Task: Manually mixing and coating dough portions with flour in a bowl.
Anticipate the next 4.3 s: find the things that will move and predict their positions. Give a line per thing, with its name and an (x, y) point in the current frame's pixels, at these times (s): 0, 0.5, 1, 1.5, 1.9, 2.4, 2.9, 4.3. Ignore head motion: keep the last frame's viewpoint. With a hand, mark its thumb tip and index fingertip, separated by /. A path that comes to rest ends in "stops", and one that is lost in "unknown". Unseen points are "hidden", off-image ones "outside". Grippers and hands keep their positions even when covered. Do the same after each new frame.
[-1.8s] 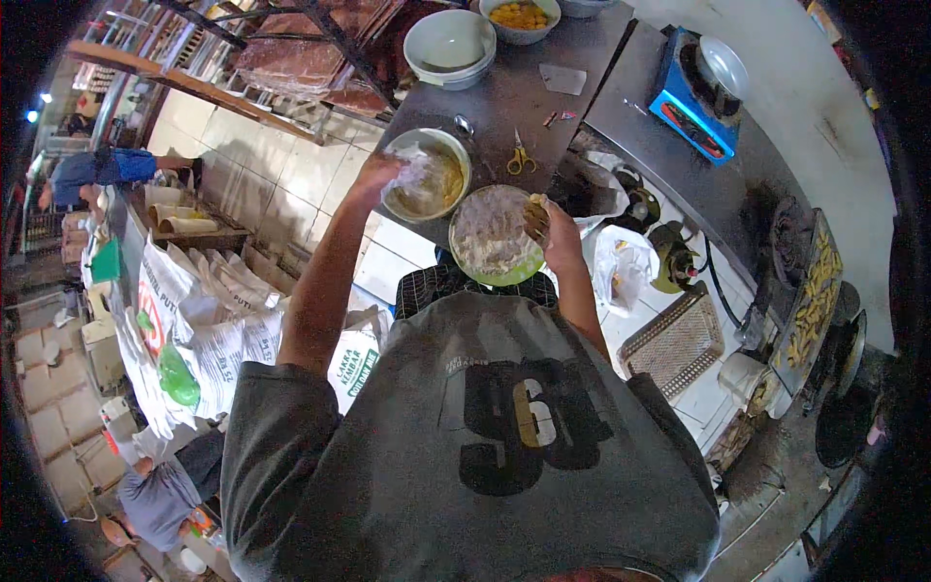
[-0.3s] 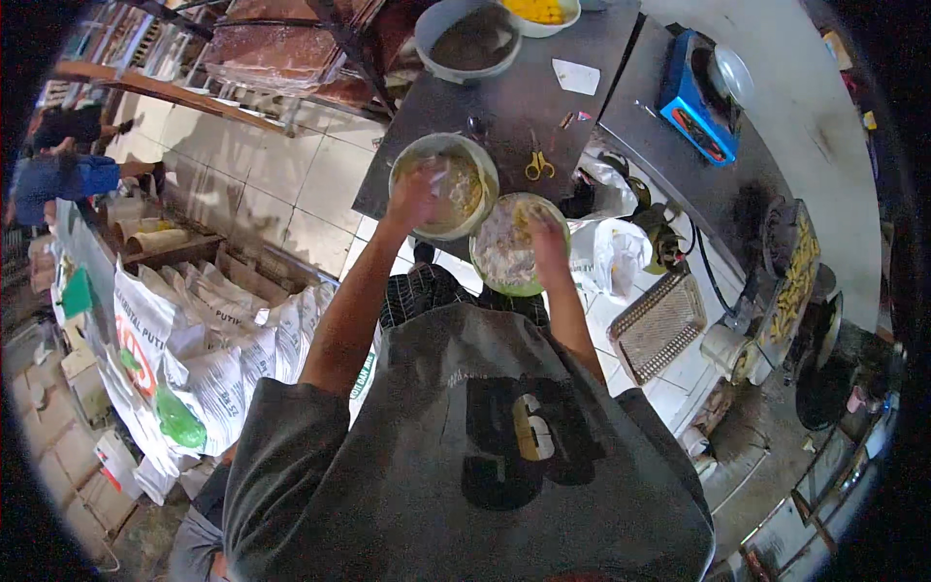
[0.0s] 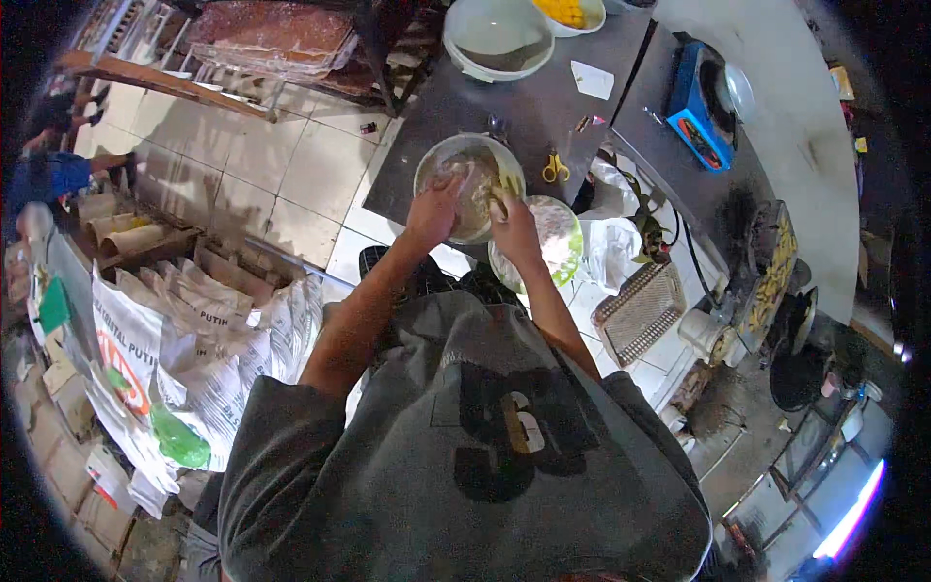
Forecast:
left hand: (454, 206)/(459, 171) (439, 220)/(424, 216) (435, 219)/(426, 211) (438, 213)/(429, 209) (435, 219)/(435, 210) (443, 218)/(432, 208) (442, 217)/(436, 210) (424, 195)/(420, 179)
right hand: (494, 216)/(499, 194) (456, 210)/(460, 203) (462, 190)/(471, 184) (460, 220)/(466, 215) (464, 181)/(473, 175) (477, 206)/(484, 190) (453, 208)/(458, 197) (461, 193)/(466, 181)

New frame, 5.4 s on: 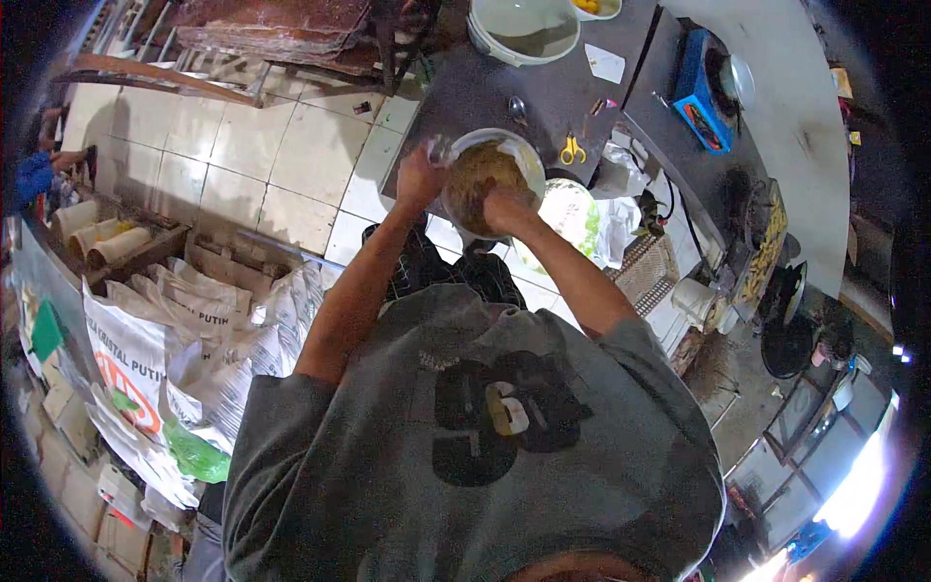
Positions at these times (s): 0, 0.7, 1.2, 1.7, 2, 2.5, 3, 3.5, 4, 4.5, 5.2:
white plastic mixing bowl: (492, 182) (507, 168) (494, 177) (498, 178) (497, 176) (493, 184) (511, 187) (490, 188) (495, 189) stops
yellow-brown dough: (484, 180) (508, 170) (482, 176) (489, 177) (487, 174) (481, 182) (503, 185) (484, 182) (483, 186) (485, 187) (494, 186)
left hand: (453, 161)/(439, 144) (460, 185)/(452, 175) (452, 169)/(445, 155) (464, 153)/(447, 144) (455, 210)/(441, 194) (441, 188)/(442, 160) (457, 173)/(457, 146) (452, 217)/(437, 212) (451, 188)/(440, 185) (454, 183)/(444, 187) (454, 192)/(444, 185)
right hand: (490, 206)/(487, 190) (482, 169)/(485, 159) (478, 190)/(483, 177) (494, 181)/(499, 164) (490, 190)/(500, 172) (485, 197)/(484, 182) (481, 180)/(484, 170) (476, 209)/(479, 185) (492, 202)/(493, 192) (496, 188)/(500, 184) (472, 180)/(474, 180)

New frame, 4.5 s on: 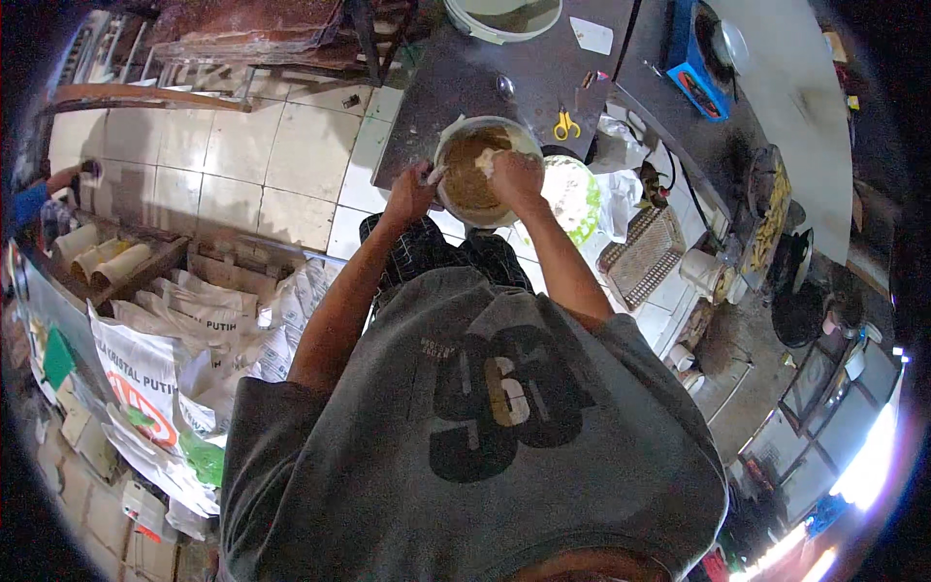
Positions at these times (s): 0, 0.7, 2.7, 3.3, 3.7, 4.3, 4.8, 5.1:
left hand: (444, 169)/(435, 174) (445, 178)/(435, 173) (446, 206)/(442, 203) (456, 199)/(452, 206) (450, 195)/(449, 201) (454, 208)/(445, 202) (453, 207)/(448, 197) (444, 218)/(436, 216)
right hand: (488, 170)/(492, 166) (463, 164)/(465, 165) (465, 193)/(469, 187) (486, 186)/(486, 172) (477, 166)/(480, 158) (477, 185)/(478, 169) (468, 186)/(466, 158) (484, 189)/(473, 158)

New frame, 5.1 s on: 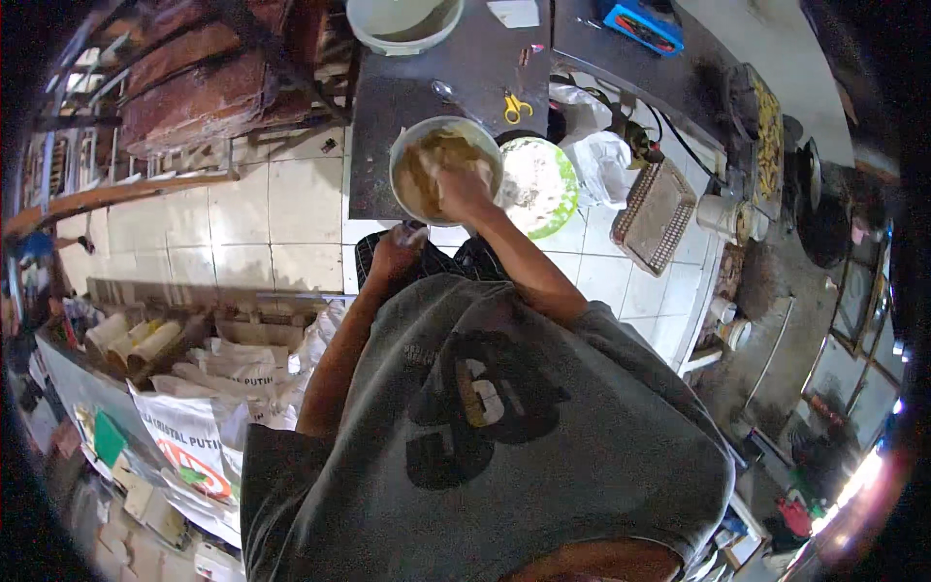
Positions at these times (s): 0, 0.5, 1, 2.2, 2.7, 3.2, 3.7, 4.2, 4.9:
left hand: (418, 231)/(413, 230) (499, 244)/(486, 238) (522, 206)/(512, 177) (539, 195)/(539, 173) (555, 185)/(537, 170) (446, 165)/(442, 165) (430, 168)/(428, 151) (431, 160)/(412, 140) (528, 202)/(528, 172)
right hand: (447, 192)/(428, 166) (489, 151)/(475, 144) (606, 136)/(584, 128) (619, 156)/(603, 152) (602, 145)/(587, 142) (581, 124)/(564, 121) (577, 126)/(561, 122) (574, 127)/(558, 123) (619, 158)/(605, 153)

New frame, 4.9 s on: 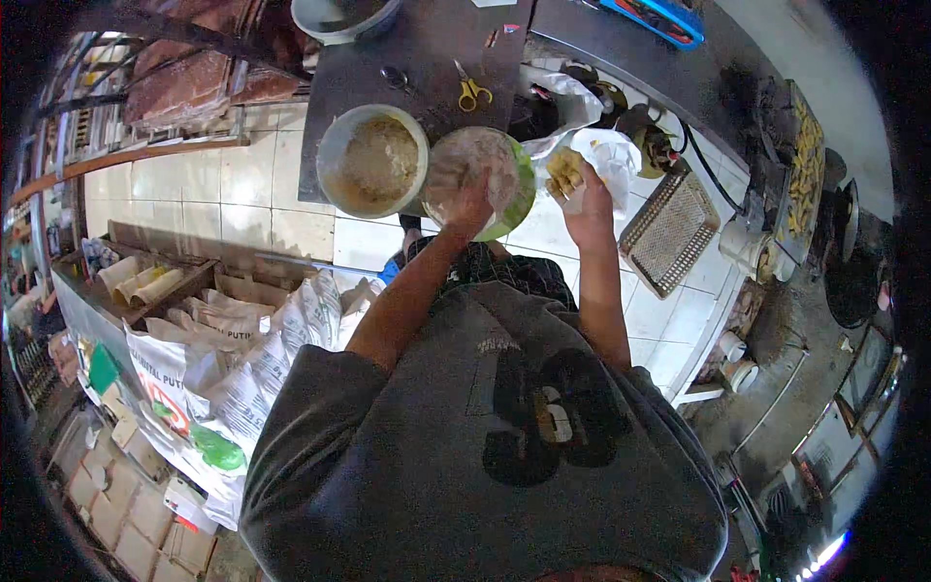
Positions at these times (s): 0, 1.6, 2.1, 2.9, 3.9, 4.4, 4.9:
white plastic mixing bowl: (372, 160) (372, 160) (372, 160) (384, 159) (416, 162) (400, 159) (401, 161)
left hand: (488, 200)/(491, 169) (427, 169)/(429, 159) (374, 155)/(363, 143) (345, 184)/(330, 179) (373, 193)/(379, 193) (361, 193)/(359, 190) (361, 199)/(359, 197)
right hand: (582, 160)/(567, 153) (574, 141)/(558, 137) (545, 126)/(526, 122) (372, 186)/(377, 157) (399, 177)/(410, 167) (400, 181)/(406, 172) (372, 185)/(380, 180)

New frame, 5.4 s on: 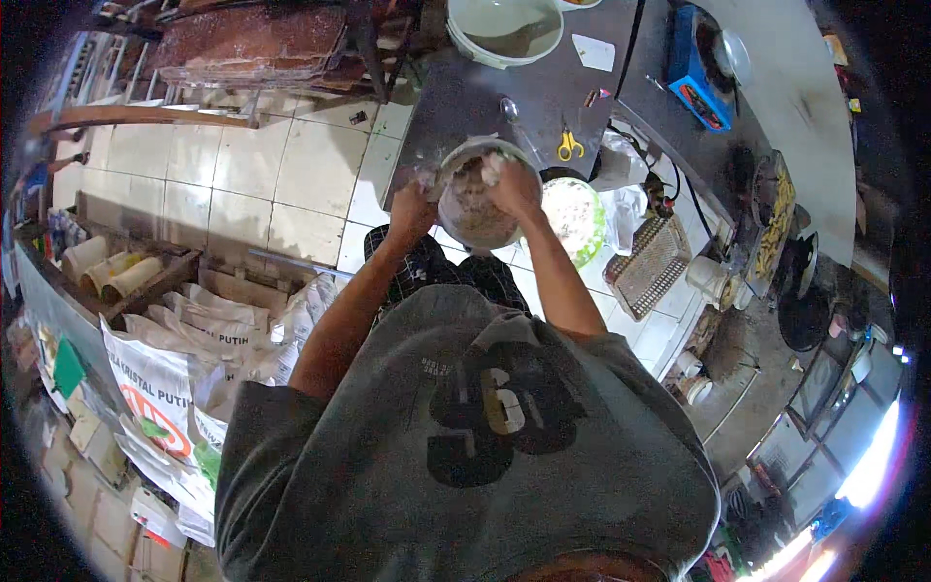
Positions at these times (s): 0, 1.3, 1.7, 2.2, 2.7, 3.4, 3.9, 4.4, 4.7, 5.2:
yellow-brown dough: (476, 191) (469, 186) (476, 182) (482, 182) (474, 182) (471, 178) (467, 187) (479, 178) (478, 187) (495, 188)
left hand: (434, 200)/(425, 190) (436, 233)/(425, 220) (431, 203)/(423, 188) (441, 162)/(442, 145) (432, 158)/(434, 139) (429, 217)/(420, 205) (426, 169)/(423, 148) (437, 154)/(432, 134) (448, 231)/(434, 227) (456, 176)/(455, 165)
right hand: (487, 179)/(492, 167) (468, 200)/(475, 187) (469, 197)/(472, 187) (472, 190)/(476, 168) (463, 196)/(464, 187) (457, 217)/(458, 203) (471, 173)/(476, 159) (467, 172)/(469, 158) (461, 185)/(478, 161) (475, 188)/(481, 171)

